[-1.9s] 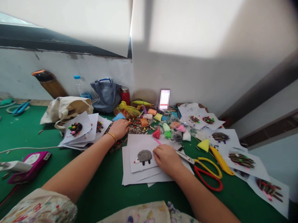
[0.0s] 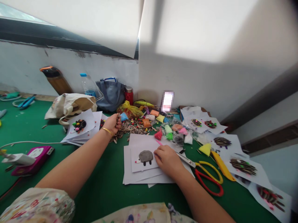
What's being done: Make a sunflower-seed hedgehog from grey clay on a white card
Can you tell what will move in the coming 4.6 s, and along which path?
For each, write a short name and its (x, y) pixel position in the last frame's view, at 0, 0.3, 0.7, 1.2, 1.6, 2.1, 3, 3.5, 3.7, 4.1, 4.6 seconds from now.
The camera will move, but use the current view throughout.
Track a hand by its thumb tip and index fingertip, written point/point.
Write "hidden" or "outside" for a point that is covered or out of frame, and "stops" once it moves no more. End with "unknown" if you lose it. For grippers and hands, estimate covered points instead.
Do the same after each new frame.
handful of sunflower seeds: (117, 121) (115, 122) (115, 127) (128, 145) (132, 159) (131, 157) (127, 146) (128, 148) stops
left hand: (120, 114)/(120, 117) (118, 117)/(116, 119) (119, 120)/(117, 121) (134, 137)/(133, 139) (144, 149)/(140, 154) (142, 147)/(140, 153) (134, 137)/(134, 140) (135, 139)/(136, 142) stops
right hand: (156, 155)/(154, 155) (156, 155)/(154, 155) (156, 155)/(154, 155) (154, 152)/(150, 150) (140, 152)/(144, 156) (142, 153)/(143, 154) (149, 154)/(148, 156) (145, 156)/(143, 158) (145, 156)/(143, 157) (144, 157)/(143, 158) (149, 152)/(144, 150)

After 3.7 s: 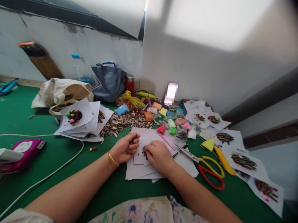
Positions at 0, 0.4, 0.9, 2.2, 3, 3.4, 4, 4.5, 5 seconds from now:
handful of sunflower seeds: (131, 142) (131, 142) (132, 144) (138, 153) (134, 145) stops
left hand: (137, 133)/(138, 136) (137, 134)/(139, 136) (137, 133)/(140, 137) (146, 141)/(143, 148) (140, 135)/(139, 141) (141, 136)/(140, 141) (141, 136)/(140, 141) (140, 135)/(139, 140) (139, 134)/(139, 140)
right hand: (148, 151)/(145, 152) (147, 151)/(145, 153) (153, 147)/(147, 145) (151, 145)/(149, 147) (147, 148)/(147, 149) (147, 147)/(147, 149) (146, 148)/(148, 150) (148, 148)/(144, 151) (147, 149)/(144, 150)

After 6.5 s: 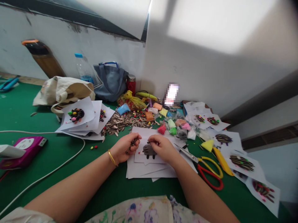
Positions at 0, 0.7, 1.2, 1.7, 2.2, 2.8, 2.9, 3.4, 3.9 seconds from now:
handful of sunflower seeds: (133, 143) (133, 143) (133, 144) (133, 144) (132, 144) (137, 154) (137, 154) (138, 151) (136, 149)
striped sunflower seed: (149, 142) (147, 146) (145, 148) (145, 148) hidden hidden hidden hidden hidden
left hand: (140, 135)/(140, 138) (140, 135)/(140, 138) (141, 135)/(140, 138) (141, 135)/(140, 138) (138, 131)/(142, 138) (145, 135)/(146, 152) (145, 136)/(146, 150) (147, 140)/(145, 149) (145, 138)/(143, 146)
right hand: (152, 143)/(148, 143) (149, 145)/(144, 146) (148, 146)/(144, 147) (149, 146)/(144, 148) (149, 145)/(144, 145) (144, 146)/(142, 147) (146, 145)/(144, 146) (147, 144)/(144, 141) (151, 141)/(148, 141)

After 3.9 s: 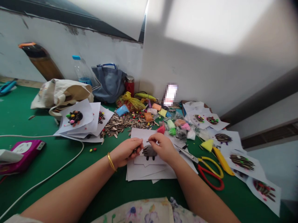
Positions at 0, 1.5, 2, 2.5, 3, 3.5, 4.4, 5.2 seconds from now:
striped sunflower seed: (148, 141) (145, 147) (145, 147) hidden hidden hidden hidden hidden
left hand: (145, 140)/(143, 147) (141, 150)/(147, 149) (142, 150)/(147, 151) (143, 138)/(147, 143) (145, 137)/(145, 152) (147, 142)/(143, 148) (139, 144)/(145, 144) (140, 144)/(145, 144)
right hand: (150, 142)/(147, 142) (150, 146)/(145, 147) (150, 146)/(145, 147) (154, 142)/(148, 140) (147, 147)/(143, 146) (148, 146)/(145, 145) (153, 144)/(150, 145) (151, 145)/(148, 146)

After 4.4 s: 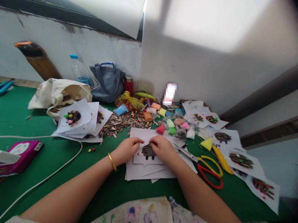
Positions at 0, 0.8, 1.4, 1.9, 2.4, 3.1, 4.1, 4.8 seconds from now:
handful of sunflower seeds: hidden hidden (130, 146) (131, 148) (132, 155) (136, 152) (132, 149) (132, 150)
striped sunflower seed: hidden hidden hidden hidden hidden (145, 144) (150, 147) (152, 146)
left hand: (138, 144)/(144, 143) (139, 144)/(144, 144) (136, 133)/(143, 139) (139, 135)/(145, 138) (143, 136)/(143, 145) (145, 140)/(141, 147) (140, 136)/(140, 142) (141, 137)/(140, 142)
right hand: (153, 144)/(149, 144) (150, 144)/(147, 146) (149, 143)/(145, 142) (153, 137)/(151, 138) (136, 152)/(137, 153) (148, 145)/(146, 145) (153, 146)/(153, 148) (156, 147)/(153, 146)

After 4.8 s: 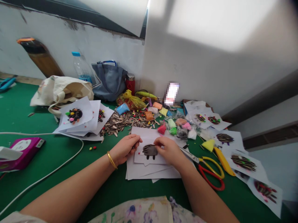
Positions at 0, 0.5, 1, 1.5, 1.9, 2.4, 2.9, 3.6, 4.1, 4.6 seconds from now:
right hand: (158, 147)/(154, 146) (157, 147)/(153, 147) (155, 146)/(152, 147) (153, 145)/(152, 146) (153, 145)/(152, 147) (153, 145)/(152, 147) (152, 145)/(152, 148) (153, 146)/(151, 147) (152, 146)/(150, 147) (163, 145)/(157, 137)

